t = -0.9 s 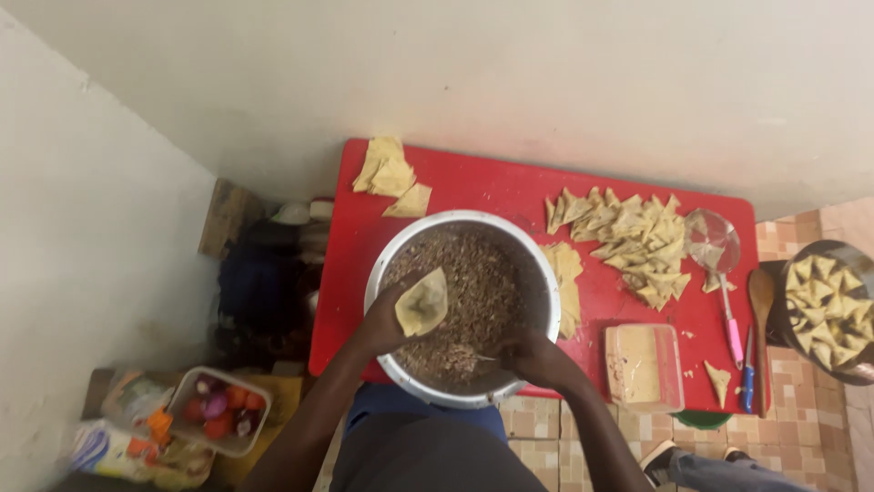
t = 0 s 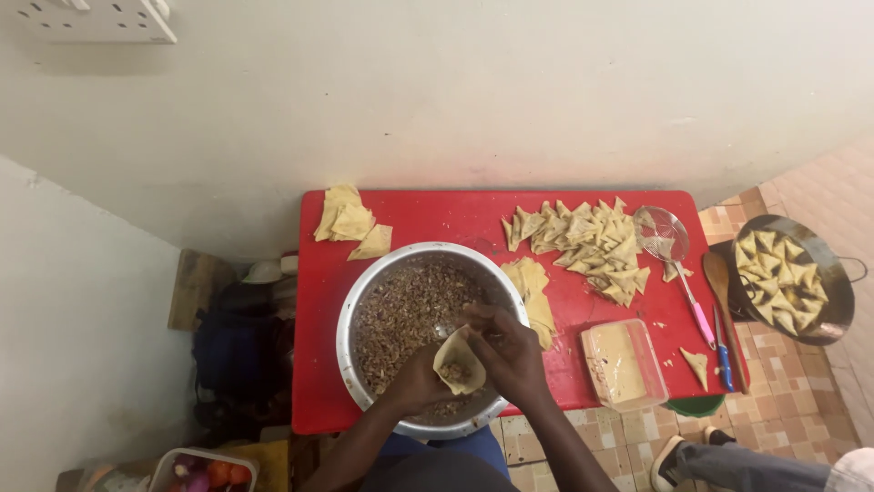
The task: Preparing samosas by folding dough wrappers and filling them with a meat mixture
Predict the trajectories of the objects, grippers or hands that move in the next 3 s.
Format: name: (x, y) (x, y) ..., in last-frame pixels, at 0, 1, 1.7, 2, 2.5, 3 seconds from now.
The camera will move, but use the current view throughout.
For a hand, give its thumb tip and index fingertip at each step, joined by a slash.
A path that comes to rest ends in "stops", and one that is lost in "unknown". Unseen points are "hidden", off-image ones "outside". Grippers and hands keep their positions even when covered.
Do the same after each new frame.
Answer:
filled samosa dough wrapper: (459, 365) (471, 362) (524, 352) (532, 341) (524, 333) (516, 323)
small metal spoon: (455, 329) (478, 330) hidden hidden hidden hidden
left hand: (471, 391)/(468, 361) (491, 386)/(499, 362) (523, 353)/(526, 341) (531, 350)/(528, 331) (533, 347)/(537, 326) (512, 331)/(517, 328)
right hand: (468, 333)/(469, 311) (490, 372)/(484, 352) (602, 400)/(610, 382) (602, 403)/(611, 386) (638, 368)/(656, 359) (513, 356)/(529, 325)

